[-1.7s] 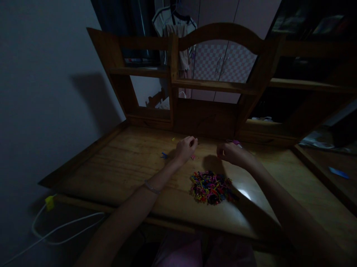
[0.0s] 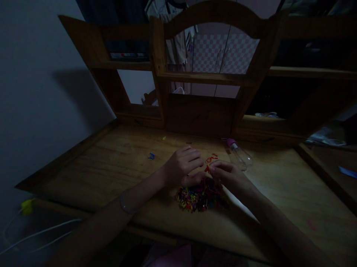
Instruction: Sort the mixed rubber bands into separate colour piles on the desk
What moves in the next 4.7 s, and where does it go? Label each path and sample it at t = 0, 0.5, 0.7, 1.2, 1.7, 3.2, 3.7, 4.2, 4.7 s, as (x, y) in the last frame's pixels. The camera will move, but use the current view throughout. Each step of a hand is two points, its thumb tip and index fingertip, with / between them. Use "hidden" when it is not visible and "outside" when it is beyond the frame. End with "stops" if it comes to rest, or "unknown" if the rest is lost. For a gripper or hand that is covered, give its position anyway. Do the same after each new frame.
red rubber band: (209, 169) (208, 166) (208, 166) (207, 163) (204, 160) hidden (181, 154) (214, 154) (218, 145)
left hand: (205, 172)/(202, 169) (210, 176)/(207, 169) (210, 175)/(208, 167) (206, 165)/(206, 164) (202, 160)/(206, 159) unknown
right hand: (210, 169)/(210, 173) (211, 168)/(212, 170) (211, 169)/(211, 170) (222, 159)/(220, 161) (226, 158)/(224, 159) (232, 156)/(228, 156) (229, 157)/(226, 158) (231, 157)/(227, 157) (233, 154)/(230, 156)

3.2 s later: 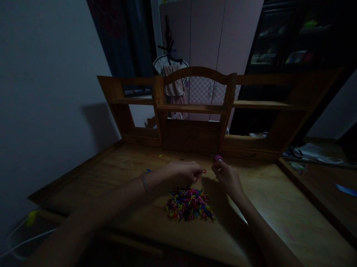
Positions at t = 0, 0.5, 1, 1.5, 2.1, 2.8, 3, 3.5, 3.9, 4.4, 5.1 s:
red rubber band: hidden (172, 167) (201, 168) (205, 160) (204, 167) (202, 168) (202, 168) hidden hidden hidden hidden
right hand: (216, 168)/(213, 169) (214, 170)/(212, 171) (215, 169)/(212, 170) (216, 167)/(214, 169) (215, 172)/(214, 174) (210, 167)/(210, 168) (210, 166)/(210, 166) (211, 167)/(211, 166) (202, 172)/(201, 172) (203, 171)/(201, 169) (206, 171)/(202, 172)

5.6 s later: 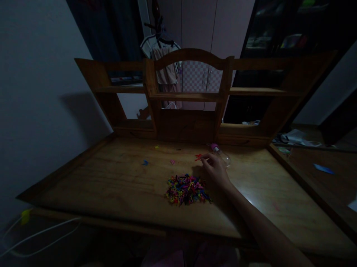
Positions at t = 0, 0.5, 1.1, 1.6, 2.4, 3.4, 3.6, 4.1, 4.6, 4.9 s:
dark rubber band: hidden hidden hidden hidden hidden (199, 177) (199, 173) (171, 150) (172, 142) (179, 149)
right hand: (204, 159)/(201, 160) (199, 164)/(197, 163) (193, 180)/(189, 179) (203, 159)/(201, 160) (207, 185)/(202, 180) (201, 176)/(200, 177) (201, 174)/(201, 173) (171, 150)/(170, 149) (172, 141)/(170, 142) (203, 156)/(203, 158)

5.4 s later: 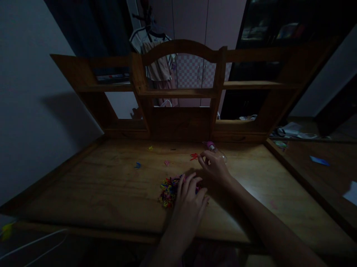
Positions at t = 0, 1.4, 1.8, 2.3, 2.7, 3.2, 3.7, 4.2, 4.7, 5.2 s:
pile of mixed rubber bands: (180, 191) (187, 193) (186, 193) (181, 194) stops
pink rubber band: hidden hidden hidden hidden hidden (173, 180) (176, 181) (176, 180) (167, 163) (169, 161)
left hand: (207, 196)/(209, 191) (187, 184)/(187, 185) (180, 185)/(180, 185) (174, 185)/(176, 180) (172, 186)/(178, 183) (170, 183)/(176, 178) (175, 184)/(179, 180) (174, 183)/(177, 181) (166, 161)/(167, 161) (180, 190)/(179, 186)
right hand: (200, 157)/(200, 161) (199, 158)/(200, 163) (199, 159)/(200, 162) (199, 160)/(199, 163) (199, 160)/(199, 163) (199, 160)/(199, 163) (181, 185)/(179, 178) (185, 185)/(178, 180) (193, 166)/(188, 164) (194, 165)/(189, 162)

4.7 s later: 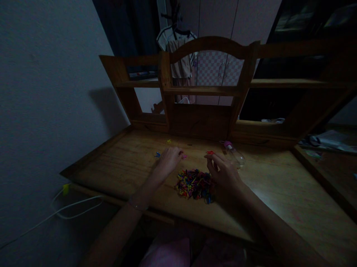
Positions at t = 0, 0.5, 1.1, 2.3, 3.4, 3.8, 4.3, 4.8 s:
left hand: (183, 154)/(184, 154) (196, 181)/(195, 178) (195, 178)/(195, 179) (188, 178)/(190, 177) (185, 172)/(188, 172) (192, 171)/(193, 170) (194, 170)/(194, 170) (190, 170)/(190, 170)
right hand: (210, 162)/(205, 159) (211, 161)/(206, 158) (214, 158)/(210, 157) (213, 159)/(209, 156) (212, 160)/(207, 158) (197, 179)/(195, 173) (199, 175)/(196, 174) (201, 175)/(198, 174)

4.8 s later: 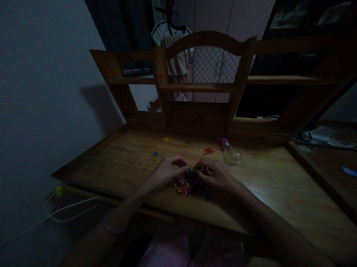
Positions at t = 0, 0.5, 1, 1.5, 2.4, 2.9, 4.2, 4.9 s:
yellow rubber band: hidden (192, 169) (191, 167) (166, 138) stops
blue rubber band: (190, 169) (193, 170) (194, 168) (197, 165) (201, 158) (155, 153) stops
left hand: (188, 168)/(188, 168) (192, 170)/(191, 169) (191, 167)/(190, 166) (167, 137)/(167, 137) (203, 161)/(204, 159) (156, 152)/(155, 152) (190, 187)/(192, 186) (185, 178)/(189, 176)
right hand: (199, 173)/(196, 172) (195, 178)/(194, 173) (197, 171)/(198, 171) (199, 167)/(200, 168) (203, 162)/(200, 161) (205, 158)/(204, 160) stops

